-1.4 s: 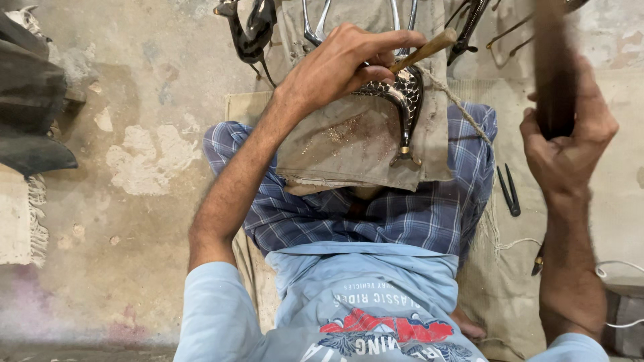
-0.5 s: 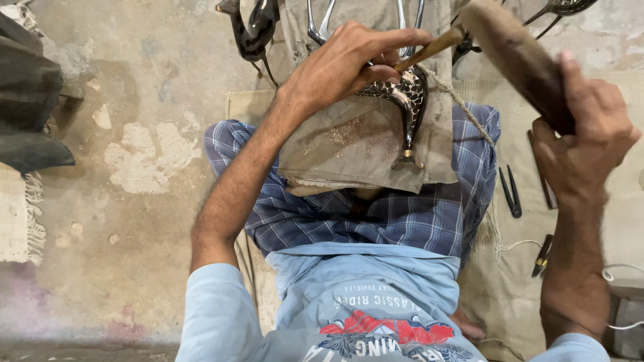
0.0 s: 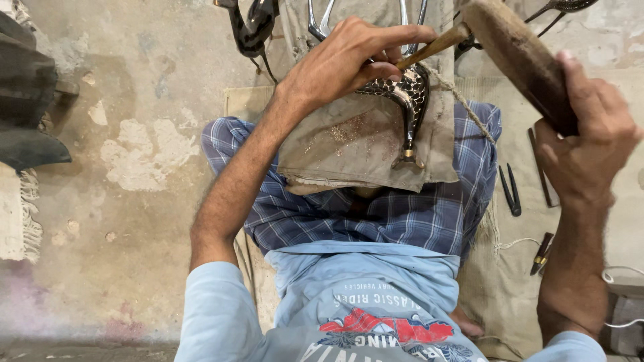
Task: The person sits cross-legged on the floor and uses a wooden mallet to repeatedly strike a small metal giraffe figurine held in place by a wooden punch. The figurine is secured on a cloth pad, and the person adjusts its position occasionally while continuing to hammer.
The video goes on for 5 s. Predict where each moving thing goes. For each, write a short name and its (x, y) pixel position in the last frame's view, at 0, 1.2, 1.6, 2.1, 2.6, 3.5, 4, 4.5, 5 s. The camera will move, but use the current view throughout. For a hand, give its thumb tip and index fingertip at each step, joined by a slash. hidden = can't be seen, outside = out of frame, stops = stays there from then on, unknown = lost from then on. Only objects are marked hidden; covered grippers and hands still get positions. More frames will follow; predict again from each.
flat wooden mallet: (525, 63) (554, 76) (589, 70) (565, 138) (532, 86) (511, 92) (522, 85) (522, 85) (521, 94)
wooden-handled punch: (431, 48) (436, 44) (434, 46) (412, 57) (412, 67) (412, 71) (417, 71) stops
left hand: (401, 76)/(434, 29) (404, 75)/(437, 26) (404, 72)/(439, 27) (388, 82)/(413, 44) (388, 84)/(412, 51) (388, 88)/(413, 57) (392, 90)/(420, 58) stops
right hand: (557, 113)/(574, 59) (558, 125)/(574, 75) (555, 131)/(578, 89) (473, 156)/(493, 149) (507, 131)/(551, 99) (568, 127)/(570, 95) (576, 129)/(583, 86) (567, 130)/(572, 88) (565, 133)/(572, 94)

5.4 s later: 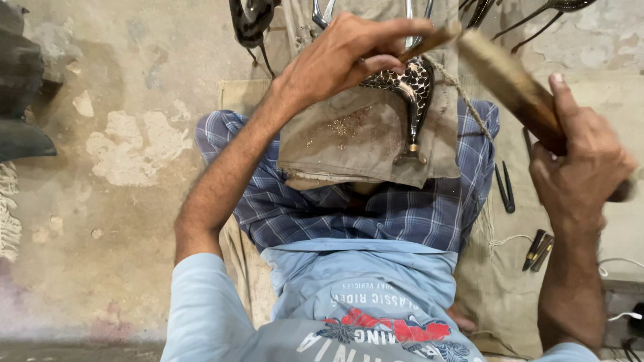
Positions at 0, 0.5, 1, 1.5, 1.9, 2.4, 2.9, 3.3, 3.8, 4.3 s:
flat wooden mallet: (525, 98) (522, 80) (528, 90) (591, 76) (516, 82) (517, 82) (516, 83) (591, 80) (552, 86) outside
wooden-handled punch: (428, 44) (431, 51) (433, 55) (430, 59) (427, 56) (428, 59) (426, 59) (423, 64) (345, 4) (350, 6)
left hand: (399, 66)/(431, 27) (398, 70)/(432, 31) (397, 72)/(432, 36) (396, 76)/(429, 42) (394, 77)/(426, 39) (395, 77)/(428, 40) (395, 78)/(428, 43) (392, 80)/(428, 45) (354, 48)/outside (357, 45)/outside
right hand: (550, 135)/(561, 84) (535, 128)/(567, 86) (545, 114)/(592, 69) (560, 127)/(605, 76) (541, 124)/(565, 84) (552, 115)/(563, 80) (541, 115)/(561, 80) (526, 122)/(564, 72) (493, 90)/(525, 79) outside

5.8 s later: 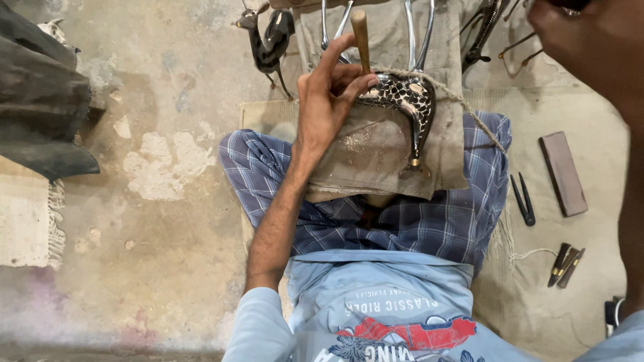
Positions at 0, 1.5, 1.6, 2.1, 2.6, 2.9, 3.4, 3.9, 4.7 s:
flat wooden mallet: (569, 4) (592, 19) (500, 24) (510, 28) (503, 35) (499, 33) (576, 16) (530, 10) (574, 16)
wooden-handled punch: (362, 44) (369, 51) (370, 52) (376, 54) stops
left hand: (369, 76)/(356, 38) (374, 86)/(360, 46) (374, 86)/(361, 43) (373, 84)/(367, 42) (371, 86)/(367, 44) (371, 89)/(365, 44) (371, 93)/(365, 49) stops
right hand: (556, 18)/(558, 27) (568, 49)/(565, 39) (569, 49)/(565, 38) (566, 52)/(561, 35) (573, 56)/(567, 34) (578, 57)/(571, 30) (564, 50)/(552, 12) (565, 34)/outside (557, 51)/(550, 14)

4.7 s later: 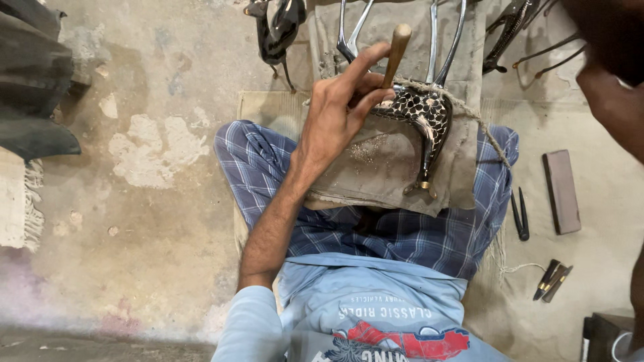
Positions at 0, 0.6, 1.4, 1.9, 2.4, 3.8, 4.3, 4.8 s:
flat wooden mallet: (609, 32) (592, 22) (541, 30) (518, 38) (513, 43) (519, 47) (529, 54) (514, 61)
wooden-handled punch: (395, 57) (392, 56) (392, 62) (393, 60) (395, 62) (398, 72) (403, 75) (403, 77)
left hand: (387, 93)/(385, 48) (385, 90)/(384, 44) (386, 91)/(384, 51) (387, 92)/(388, 47) (386, 93)/(387, 52) (384, 100)/(391, 60) (385, 103)/(396, 61) (387, 103)/(401, 62)
right hand: (584, 66)/(585, 27) (598, 58)/(601, 11) (574, 62)/(574, 36) (605, 62)/(591, 9) (600, 69)/(590, 13) (591, 74)/(597, 27) (586, 80)/(596, 28) (592, 83)/(576, 58)

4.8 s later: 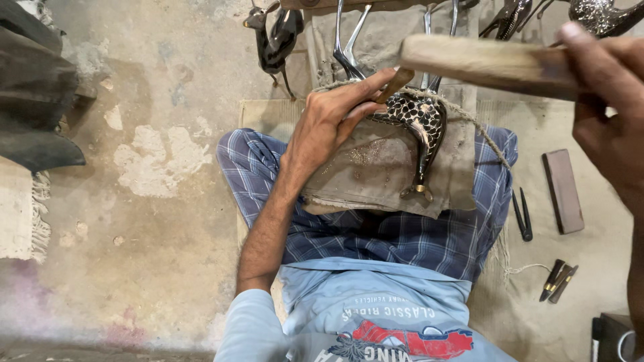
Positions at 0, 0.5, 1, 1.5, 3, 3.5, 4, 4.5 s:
flat wooden mallet: (503, 66) (495, 67) (492, 65) (494, 70) (508, 53) (530, 43) (489, 61) (528, 63)
wooden-handled punch: (394, 84) (389, 82) (384, 83) (384, 82) (390, 69) (388, 64) (387, 69) (392, 70)
left hand: (380, 110)/(391, 70) (374, 109)/(382, 71) (373, 108)/(380, 71) (373, 110)/(376, 71) (374, 96)/(386, 55) stops
right hand: (582, 86)/(563, 62) (578, 93)/(572, 45) (581, 89)/(575, 31) (578, 106)/(567, 49) (520, 105)/(552, 56) (564, 92)/(581, 40) (568, 92)/(568, 44) (562, 98)/(570, 54)

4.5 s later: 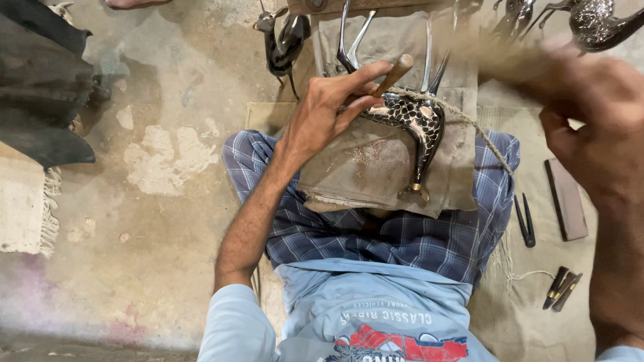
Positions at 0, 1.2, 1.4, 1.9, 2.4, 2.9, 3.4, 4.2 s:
flat wooden mallet: (523, 70) (581, 50) (523, 63) (501, 71) (492, 75) (589, 45) (583, 40) (513, 83)
left hand: (374, 103)/(385, 63) (375, 108)/(386, 71) (375, 108)/(388, 72) (375, 108)/(386, 70) (375, 110)/(386, 73) (373, 109)/(385, 73) (374, 107)/(386, 74) (373, 106)/(390, 75)
right hand: (557, 105)/(563, 62) (558, 89)/(607, 27) (568, 91)/(579, 36) (569, 96)/(562, 63) (561, 98)/(554, 60) (568, 94)/(593, 56) (568, 91)/(587, 34) (555, 108)/(550, 69)

